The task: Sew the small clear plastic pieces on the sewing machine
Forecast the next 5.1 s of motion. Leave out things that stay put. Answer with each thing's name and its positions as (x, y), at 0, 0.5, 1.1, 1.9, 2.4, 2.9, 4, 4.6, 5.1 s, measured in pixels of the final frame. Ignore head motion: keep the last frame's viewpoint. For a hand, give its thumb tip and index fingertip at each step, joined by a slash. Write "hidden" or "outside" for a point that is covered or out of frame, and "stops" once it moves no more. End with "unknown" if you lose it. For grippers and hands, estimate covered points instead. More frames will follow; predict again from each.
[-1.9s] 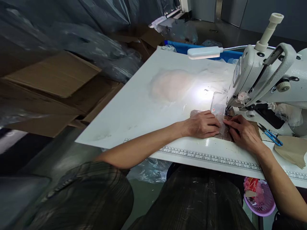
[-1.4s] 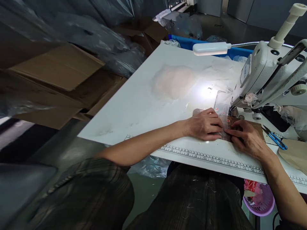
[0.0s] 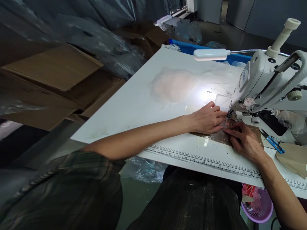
small clear plastic piece: (222, 121) (223, 117) (223, 116) (224, 114) (223, 113) (224, 113) (223, 108) (224, 107) (224, 105)
left hand: (222, 127)/(223, 120) (223, 122)/(228, 117) (224, 123)/(227, 117) (220, 130)/(221, 131) (222, 128)/(220, 132) (220, 133)/(221, 131) (217, 131)/(221, 129) (221, 130)/(223, 123) (222, 129)/(225, 118)
right hand: (231, 135)/(222, 130) (231, 132)/(223, 126) (231, 131)/(223, 125) (233, 131)/(224, 125) (233, 131)/(224, 124) (232, 132)/(224, 124) (232, 130)/(225, 121) (231, 128)/(226, 121) (235, 123)/(231, 124)

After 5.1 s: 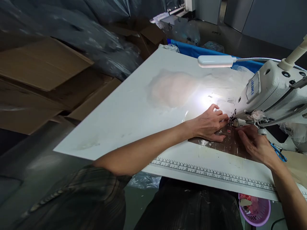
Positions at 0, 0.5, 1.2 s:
left hand: (225, 136)/(227, 125) (225, 134)/(226, 122) (229, 121)/(228, 110)
right hand: (239, 131)/(233, 131) (244, 130)/(242, 129) (237, 136)/(234, 130)

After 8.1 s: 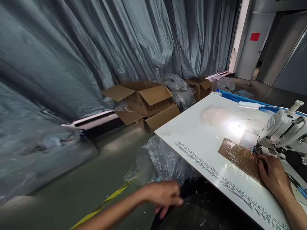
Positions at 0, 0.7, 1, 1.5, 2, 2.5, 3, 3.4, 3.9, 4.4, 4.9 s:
small clear plastic piece: hidden (218, 114) (235, 150) (234, 151) (240, 152) (242, 155) (245, 157) (247, 158) (200, 123) (196, 123) (196, 123)
small clear plastic piece: hidden hidden hidden hidden hidden hidden hidden hidden hidden (228, 133) (236, 151)
left hand: (193, 196)/(188, 201) (217, 117)/(215, 119) (235, 153)/(233, 154) (232, 143)/(230, 142) (244, 150)/(242, 148) (239, 142)/(241, 146) (254, 133)/(255, 131) (245, 153)/(246, 152) (205, 122)/(209, 122) (230, 135)/(227, 136) (234, 137)/(232, 137)
right hand: (259, 160)/(257, 158) (259, 160)/(255, 158) (260, 160)/(255, 157) (260, 160)/(256, 157) (256, 160)/(252, 155) (247, 169)/(243, 161) unknown

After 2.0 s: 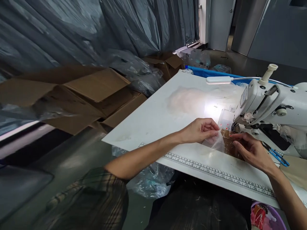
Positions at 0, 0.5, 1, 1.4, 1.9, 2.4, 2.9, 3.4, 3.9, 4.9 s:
small clear plastic piece: (214, 141) (219, 141) (222, 141) (225, 141) (164, 115) (158, 117) stops
small clear plastic piece: hidden hidden hidden hidden hidden (204, 118) (215, 135) (221, 135) (215, 138) (214, 140)
left hand: (220, 136)/(218, 134) (216, 127)/(219, 129) (232, 112)/(232, 109) (223, 135)/(225, 134) (173, 112)/(178, 110) (206, 120)/(204, 122) (211, 120)/(210, 121) (227, 134)/(222, 131) (222, 126)/(221, 127) (217, 130)/(221, 132)
right hand: (234, 142)/(230, 136) (225, 153)/(222, 144) unknown

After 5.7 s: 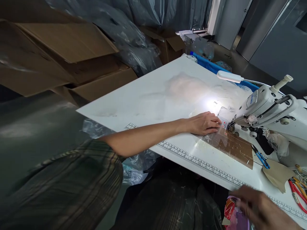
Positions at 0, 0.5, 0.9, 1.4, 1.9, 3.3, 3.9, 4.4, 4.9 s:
left hand: (218, 131)/(220, 130) (224, 116)/(225, 116) (228, 113)/(229, 114) (220, 137)/(223, 130) (221, 137)/(220, 136) (220, 136)/(217, 139) (219, 136)/(215, 138) (219, 137)/(215, 138) (221, 129)/(217, 129)

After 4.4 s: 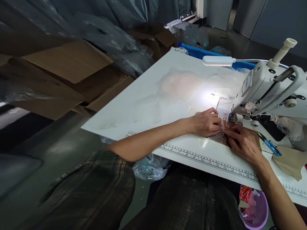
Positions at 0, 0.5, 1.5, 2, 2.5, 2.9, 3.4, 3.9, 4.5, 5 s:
small clear plastic piece: (220, 131) (218, 128) (221, 124) (224, 115) stops
left hand: (221, 130)/(217, 131) (221, 122)/(217, 121) (223, 127)/(224, 121) (224, 125)/(227, 120) (223, 125)/(226, 122) (223, 129)/(225, 123) (221, 126)/(223, 129) (224, 127)/(224, 130) stops
right hand: (229, 136)/(221, 131) (228, 137)/(221, 131) (229, 137)/(223, 130) (232, 136)/(225, 126) (231, 137)/(224, 128) (238, 131)/(231, 123) (235, 129)/(227, 121) (235, 129)/(228, 121) (233, 131)/(226, 123) (233, 130)/(226, 123)

